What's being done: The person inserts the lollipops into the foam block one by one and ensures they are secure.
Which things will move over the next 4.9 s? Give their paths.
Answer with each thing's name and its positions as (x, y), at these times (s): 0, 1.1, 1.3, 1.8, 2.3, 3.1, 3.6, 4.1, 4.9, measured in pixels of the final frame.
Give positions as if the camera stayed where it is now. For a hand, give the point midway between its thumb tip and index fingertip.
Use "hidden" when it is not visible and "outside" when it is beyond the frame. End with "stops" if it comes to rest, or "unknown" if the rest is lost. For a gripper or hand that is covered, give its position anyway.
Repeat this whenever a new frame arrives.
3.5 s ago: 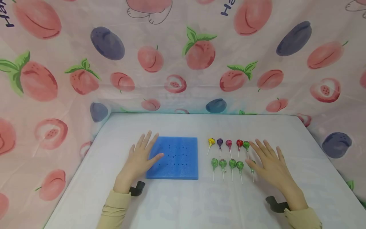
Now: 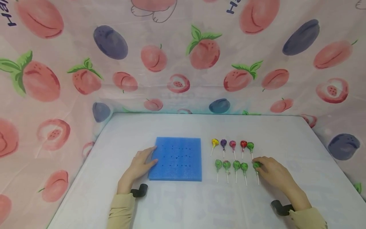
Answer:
green-wrapped lollipop: (257, 168) (258, 166) (255, 164) (247, 160) (235, 157) (216, 153) (205, 151) (194, 150) (180, 147)
right hand: (255, 166) (256, 162) (254, 161) (246, 156) (234, 154) (215, 151) (205, 148) (194, 148) (180, 145)

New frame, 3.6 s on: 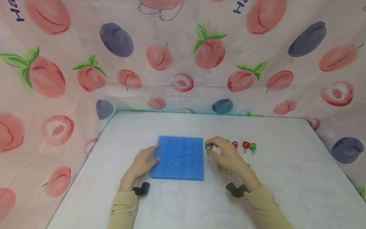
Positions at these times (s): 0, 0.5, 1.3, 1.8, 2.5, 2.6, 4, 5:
green-wrapped lollipop: (208, 151) (198, 150) (183, 147) (178, 144) (172, 140) (171, 140) (165, 137) (165, 138)
right hand: (208, 148) (197, 147) (183, 144) (177, 142) (171, 139) (171, 138) (164, 137) (164, 137)

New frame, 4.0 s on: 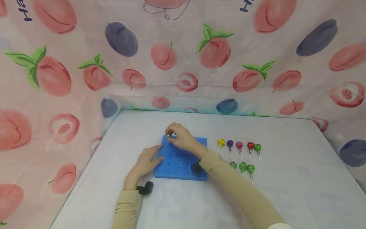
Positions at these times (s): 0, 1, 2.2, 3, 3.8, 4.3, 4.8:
right hand: (168, 137) (168, 137) (186, 142) (204, 147) (230, 154) (244, 160) (250, 163)

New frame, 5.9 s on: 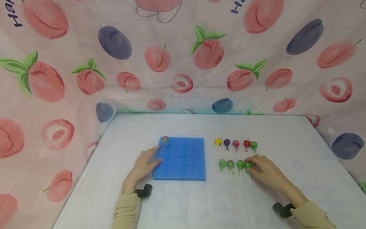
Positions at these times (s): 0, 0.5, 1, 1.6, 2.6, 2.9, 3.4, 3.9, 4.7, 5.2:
green-wrapped lollipop: (248, 168) (249, 168) (249, 168) (250, 168) (245, 162) (241, 157) (231, 145) (220, 145) (202, 151) (195, 142)
right hand: (247, 165) (247, 165) (247, 165) (248, 164) (244, 160) (239, 157) (231, 150) (220, 147) (202, 146) (193, 141)

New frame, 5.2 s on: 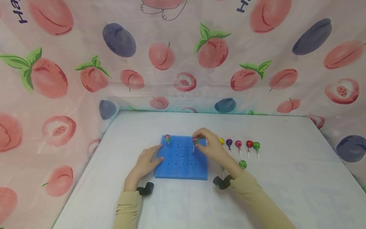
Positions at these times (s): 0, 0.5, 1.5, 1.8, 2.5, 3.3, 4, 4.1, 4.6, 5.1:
green-wrapped lollipop: (195, 142) (187, 137) (181, 135) (181, 135) (178, 137) stops
right hand: (195, 140) (187, 136) (182, 134) (180, 134) (178, 136) (178, 137) (184, 137) (186, 138) (197, 140) (208, 143)

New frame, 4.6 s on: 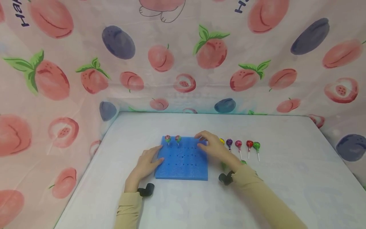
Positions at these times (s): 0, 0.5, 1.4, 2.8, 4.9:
right hand: (197, 141) (209, 144) (232, 156) (244, 163) (247, 162)

